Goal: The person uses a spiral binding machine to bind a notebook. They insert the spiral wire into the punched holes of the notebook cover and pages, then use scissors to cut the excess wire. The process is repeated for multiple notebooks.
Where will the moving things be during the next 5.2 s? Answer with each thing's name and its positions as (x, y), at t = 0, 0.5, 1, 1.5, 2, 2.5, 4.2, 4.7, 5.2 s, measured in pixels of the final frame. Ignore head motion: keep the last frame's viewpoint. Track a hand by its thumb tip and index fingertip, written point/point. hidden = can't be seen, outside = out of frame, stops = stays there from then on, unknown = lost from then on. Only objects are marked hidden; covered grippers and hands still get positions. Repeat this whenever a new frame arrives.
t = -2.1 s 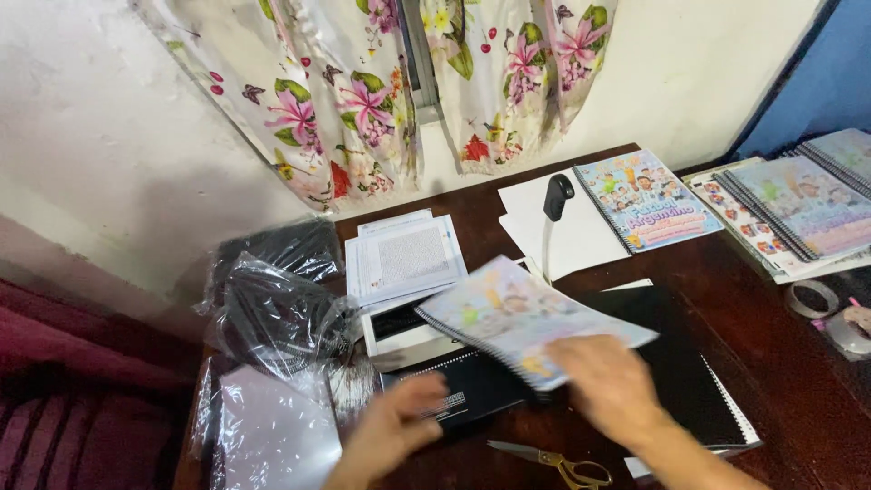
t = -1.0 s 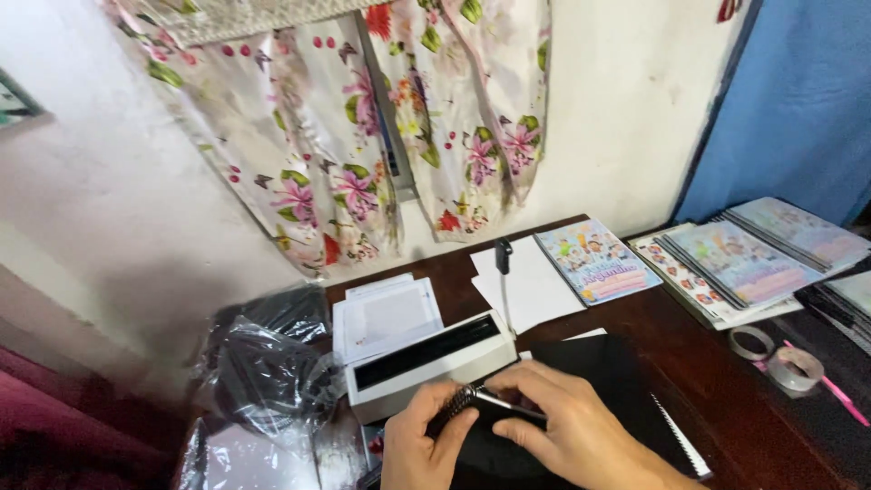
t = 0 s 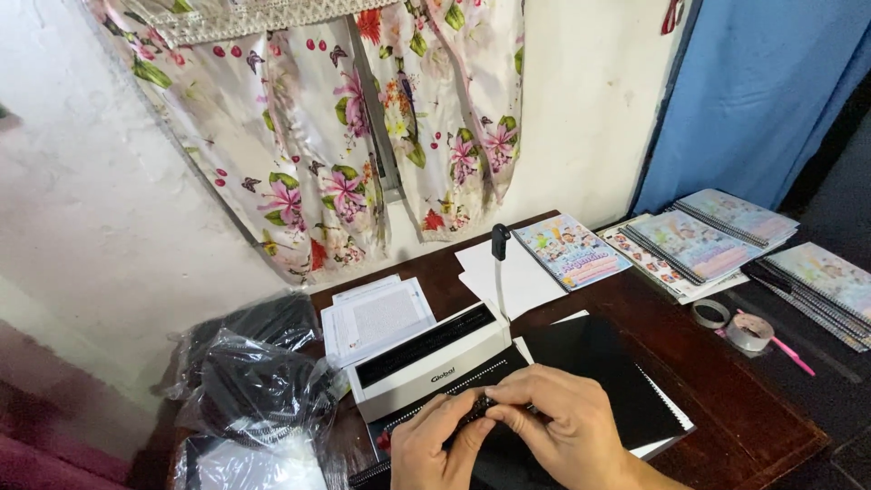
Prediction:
spiral-bound notebook with colorful cover: (493, 442) (493, 445) (488, 449) (484, 444) (489, 445) (470, 443) outside outside (801, 229)
left hand: (491, 418)/(480, 391) (485, 421)/(476, 394) (482, 428)/(474, 400) (478, 426)/(467, 402) (479, 420)/(469, 400) (443, 432)/(438, 410) unknown
right hand: (489, 412)/(495, 390) (487, 421)/(495, 392) (481, 429)/(494, 409) (482, 435)/(495, 396) (486, 416)/(490, 400) (477, 429)/(481, 414) outside/(869, 328) outside (789, 367)/(785, 362)

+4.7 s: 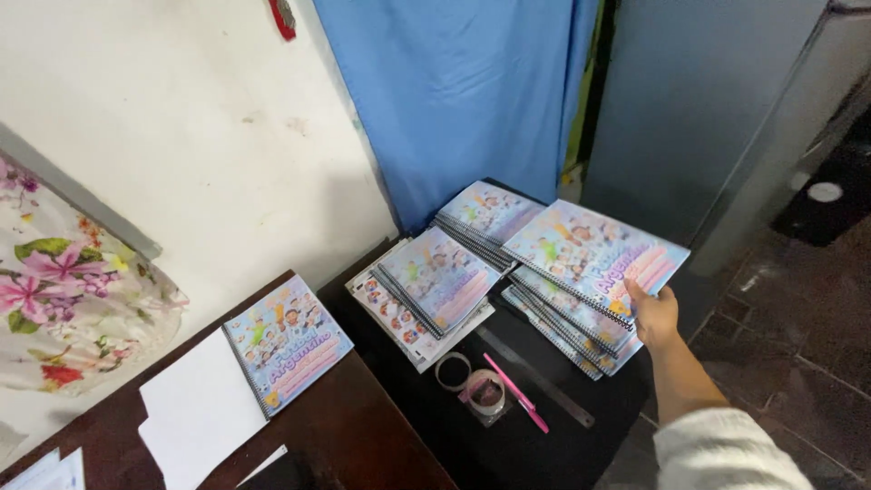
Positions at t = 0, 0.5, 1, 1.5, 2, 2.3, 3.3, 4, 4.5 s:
spiral-bound notebook with colorful cover: (596, 256) outside stops
unbound punched notebook with colorful front and black back: (279, 475) (279, 475) outside outside outside outside outside outside outside
right hand: (630, 284)/(641, 281) (534, 427)/(533, 416) outside outside outside outside outside outside outside

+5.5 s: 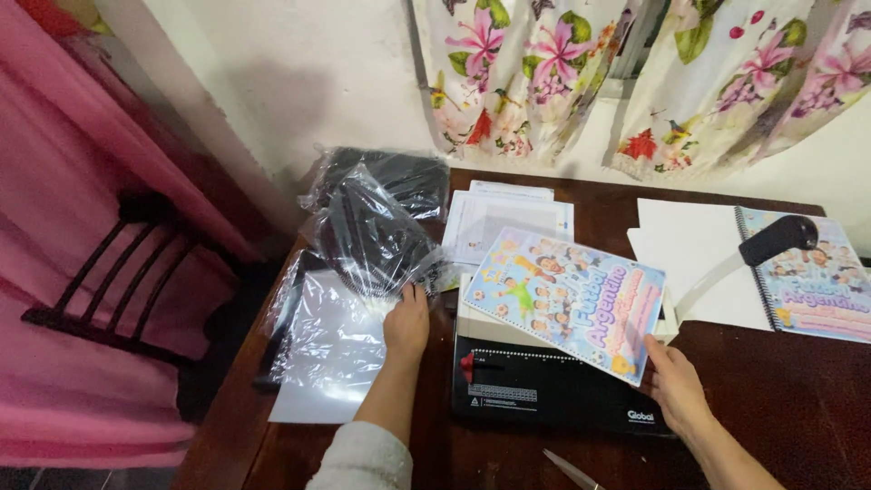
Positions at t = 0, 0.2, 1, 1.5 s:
clear plastic bag of black spiral coils: (374, 238) (383, 236) (401, 234) (409, 241)
left hand: (417, 305)/(415, 290) (416, 310)/(416, 304) (407, 309)/(404, 299) (412, 337)/(418, 323)
right hand: (652, 336)/(638, 347) (681, 361)/(664, 371) (660, 442)/(649, 446) (619, 454)/(618, 447)

